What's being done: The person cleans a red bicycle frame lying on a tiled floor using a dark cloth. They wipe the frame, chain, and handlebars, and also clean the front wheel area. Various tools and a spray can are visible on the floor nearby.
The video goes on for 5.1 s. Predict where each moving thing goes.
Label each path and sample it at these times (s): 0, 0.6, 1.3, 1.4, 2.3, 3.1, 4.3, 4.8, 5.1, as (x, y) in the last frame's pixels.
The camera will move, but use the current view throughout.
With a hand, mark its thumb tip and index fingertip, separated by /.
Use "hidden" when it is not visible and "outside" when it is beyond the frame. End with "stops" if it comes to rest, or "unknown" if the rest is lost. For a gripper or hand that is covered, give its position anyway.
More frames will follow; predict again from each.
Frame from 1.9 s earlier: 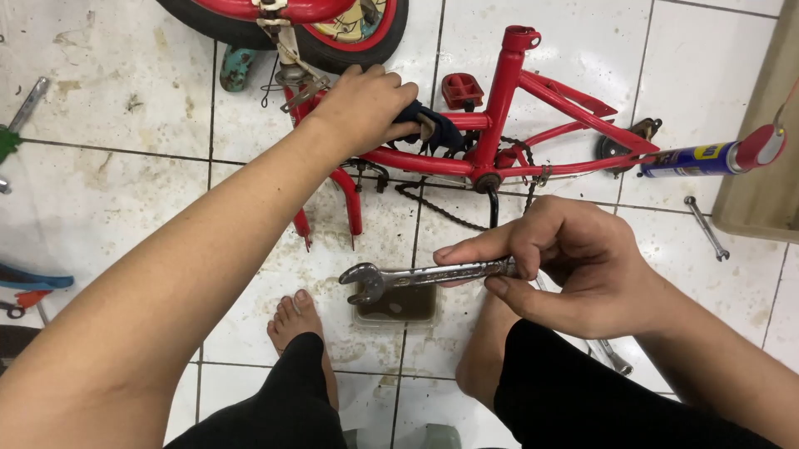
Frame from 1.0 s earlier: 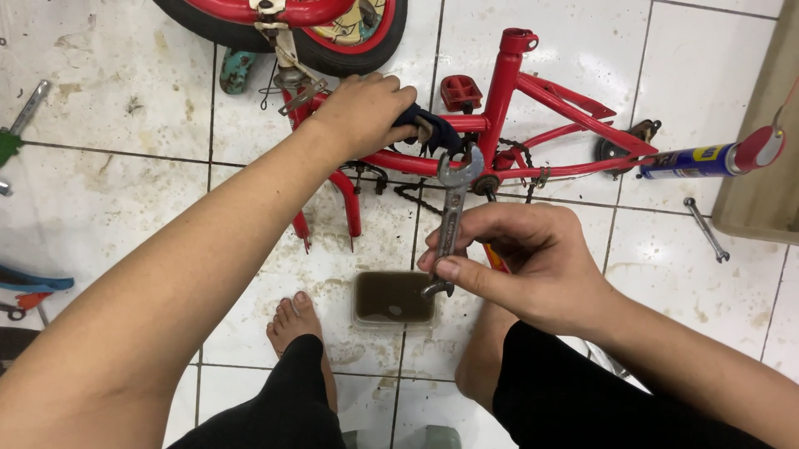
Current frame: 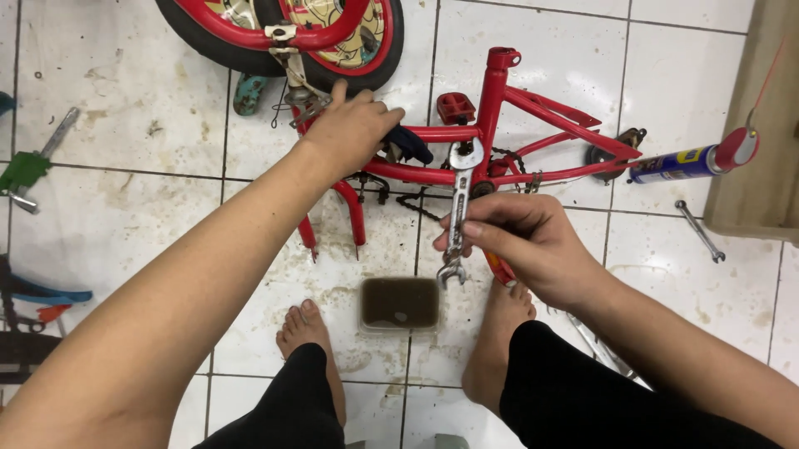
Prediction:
silver open-ended wrench: (459, 212) (654, 277) (704, 326) (697, 317) (755, 318) (766, 315) outside stops
dark navy cloth: (407, 142) (399, 147) (406, 145) (412, 145) (418, 141) (421, 138) (437, 130) (479, 100) (479, 166)
left hand: (363, 132)/(397, 119) (373, 150)/(377, 139) (373, 129)/(380, 132) (391, 136)/(395, 126) (374, 125)/(380, 129) (393, 130)/(386, 124) (402, 150)/(403, 122) (416, 152)/(407, 129) (421, 146)/(404, 136)
right hand: (465, 228)/(447, 235) (655, 276)/(646, 278) (680, 344)/(703, 337) (676, 325)/(703, 323) (751, 328)/(752, 335) (747, 322)/(752, 313) (462, 142)/(449, 136) (497, 125)/(479, 97) (495, 188)/(487, 179)

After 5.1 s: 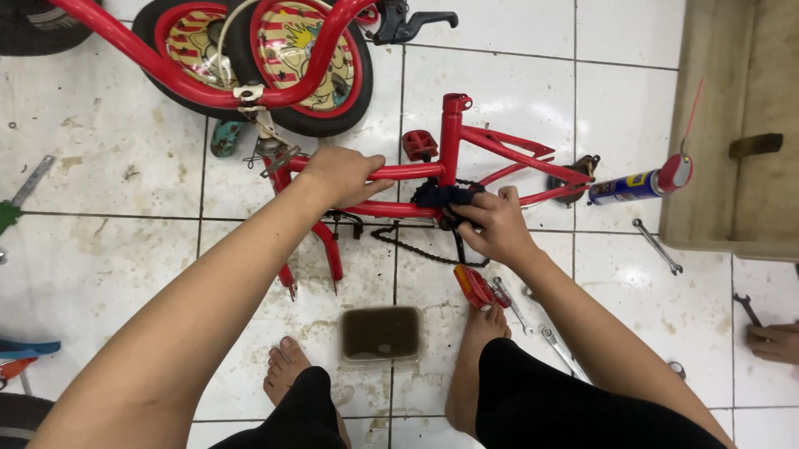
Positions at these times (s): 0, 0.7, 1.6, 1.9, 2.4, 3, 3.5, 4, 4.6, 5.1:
dark navy cloth: (446, 200) (489, 144) (481, 157) (493, 177) (512, 174) (596, 188) (600, 207) (541, 223) (584, 212) (569, 218)
left hand: (390, 184)/(374, 175) (401, 187)/(373, 183) stops
right hand: (461, 220)/(454, 212) (522, 138)/(504, 113) (480, 151)/(483, 131) (519, 173)/(516, 160) (516, 169)/(508, 155) (620, 192)/(624, 172) (625, 174)/(640, 166) (554, 217)/(547, 193) (612, 207)/(624, 197) (600, 197)/(610, 179)

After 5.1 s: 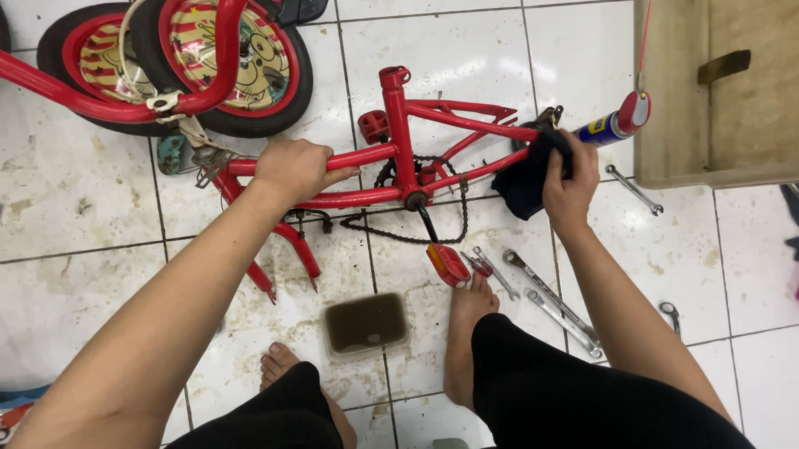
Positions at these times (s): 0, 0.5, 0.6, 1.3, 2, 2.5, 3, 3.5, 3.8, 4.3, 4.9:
dark navy cloth: (531, 177) (529, 181) (520, 180) (503, 178) (480, 165) (480, 165) (473, 158) (471, 162) (474, 164) (473, 164) (461, 159)
small red-handled metal tool: (477, 263) (477, 263) (477, 263) (477, 263) (473, 264) (461, 230) (279, 271) (91, 310) (3, 377) outside outside
left hand: (352, 172)/(321, 173) (353, 171)/(321, 175) (353, 172)/(321, 174) (350, 174)/(321, 175) (356, 175)/(326, 153) (407, 255)/(396, 251) (294, 290)/(294, 283) (104, 306)/(111, 314) (41, 350)/(6, 372) (76, 309)/(70, 311) (241, 202)/(227, 193)
right hand: (558, 150)/(564, 129) (561, 149)/(569, 130) (536, 166)/(541, 148) (511, 171)/(519, 150) (474, 271)/(484, 258) (459, 231)/(469, 220) (459, 189)/(456, 165) (463, 191)/(456, 166) (461, 195)/(457, 167) (460, 196)/(457, 167) (450, 186)/(434, 179)

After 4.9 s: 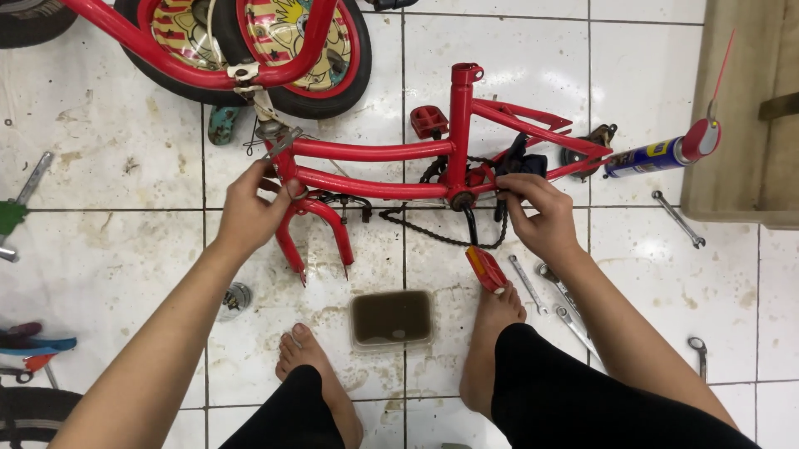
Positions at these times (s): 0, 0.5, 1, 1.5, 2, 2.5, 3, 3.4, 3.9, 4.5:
dark navy cloth: (521, 166) (523, 171) (442, 200) (405, 208) (391, 207) (413, 206) (502, 207) (507, 235) (500, 95) (459, 82)
red bicycle frame with handlebars: (416, 171) (416, 170) (412, 170) (408, 173) (409, 176) (408, 175) (406, 190) (406, 190) (406, 190) (412, 184)
left hand: (298, 181)/(284, 170) (298, 173)/(290, 176) (310, 183)/(305, 192) (314, 191)/(303, 193) (313, 192)/(300, 193) (313, 193)/(299, 194) (275, 236)/(261, 224) (206, 216)/(206, 186) outside (175, 33)/(49, 38)
right hand: (508, 191)/(495, 182) (557, 158)/(548, 145) (417, 180)/(420, 170) (422, 203)/(404, 195) (418, 212)/(398, 207) (433, 205)/(420, 199) (549, 211)/(544, 198) (511, 235)/(515, 226) (520, 97)/(523, 74) (478, 78)/outside

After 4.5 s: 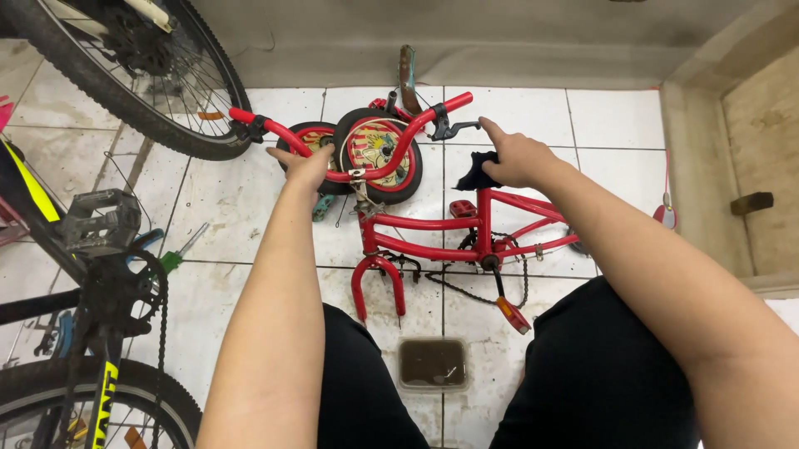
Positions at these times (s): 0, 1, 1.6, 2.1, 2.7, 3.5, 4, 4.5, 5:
dark navy cloth: (478, 172) (441, 130) (409, 147) (415, 134) (442, 99) (478, 122) (504, 173) (501, 158) (487, 177)
left hand: (335, 147)/(274, 150) (353, 109)/(354, 135) (348, 103)/(349, 134) (343, 110)/(344, 142) (334, 114)/(334, 150) (342, 128)/(338, 140) (341, 136)/(329, 142) (343, 145)/(322, 148) (336, 145)/(315, 148)
right hand: (487, 167)/(484, 124) (445, 141)/(438, 120) (418, 167)/(406, 144) (421, 160)/(406, 141) (466, 114)/(455, 88) (486, 134)/(487, 128) (519, 177)/(523, 177) (508, 173)/(511, 157) (490, 181)/(493, 167)

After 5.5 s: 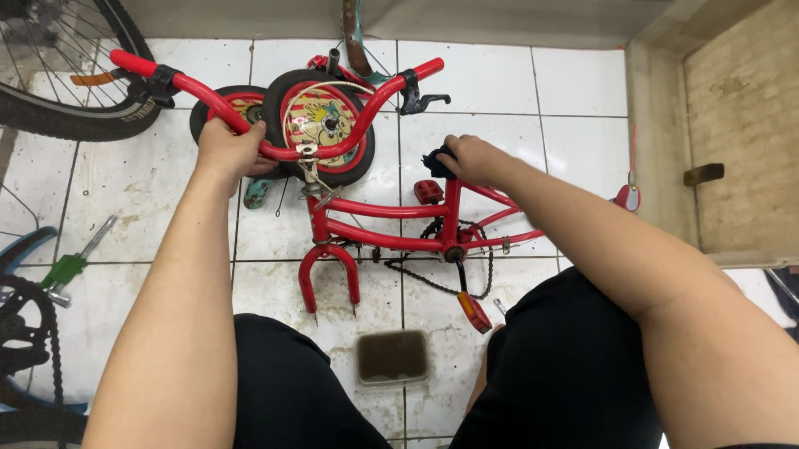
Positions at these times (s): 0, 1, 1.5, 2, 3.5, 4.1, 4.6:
dark navy cloth: (439, 162) (438, 161) (440, 158) (436, 152) (432, 199) (441, 183) (447, 191)
left hand: (263, 123)/(242, 121) (260, 130)/(247, 125) (255, 130)/(242, 128) (260, 126)/(241, 126) (356, 162)/(343, 138) (354, 170)/(339, 142) (368, 106)/(362, 126)
right hand: (439, 157)/(448, 155) (437, 157)/(449, 162) (434, 156)/(451, 154) (433, 150)/(445, 147) (467, 217)/(444, 205) (475, 186)/(454, 182) (471, 187)/(454, 173)

